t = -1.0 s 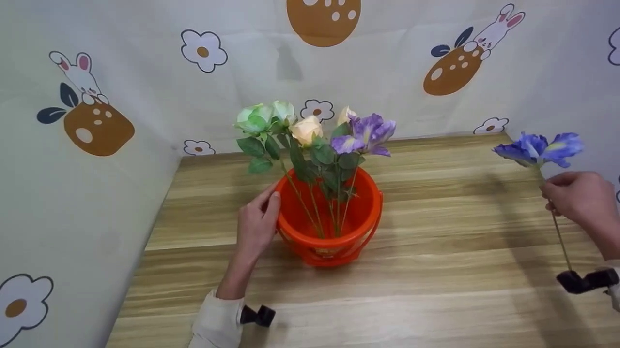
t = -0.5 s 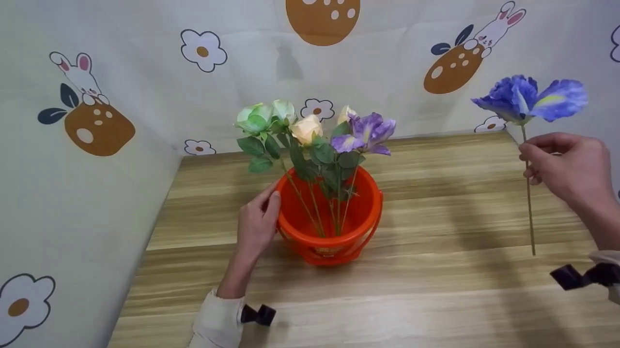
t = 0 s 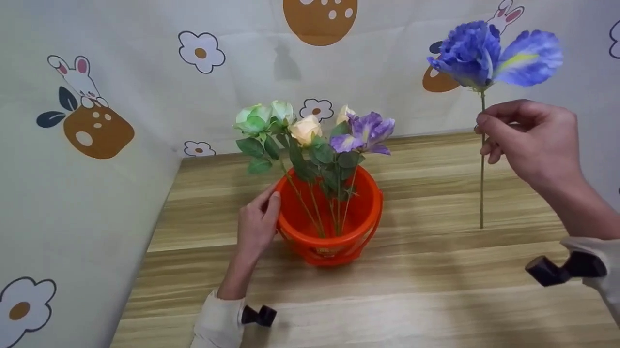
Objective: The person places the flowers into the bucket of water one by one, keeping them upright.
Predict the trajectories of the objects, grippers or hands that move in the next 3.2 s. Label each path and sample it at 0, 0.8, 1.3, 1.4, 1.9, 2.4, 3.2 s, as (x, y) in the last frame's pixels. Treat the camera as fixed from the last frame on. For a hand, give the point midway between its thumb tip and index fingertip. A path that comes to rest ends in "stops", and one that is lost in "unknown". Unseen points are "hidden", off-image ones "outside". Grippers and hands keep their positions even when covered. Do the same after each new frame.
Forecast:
blue iris flower: (482, 92) (416, 64) (392, 77) (396, 78) (394, 92) (391, 142) (391, 167)
right hand: (475, 122) (409, 99) (385, 109) (385, 112) (380, 124) (376, 168) (373, 190)

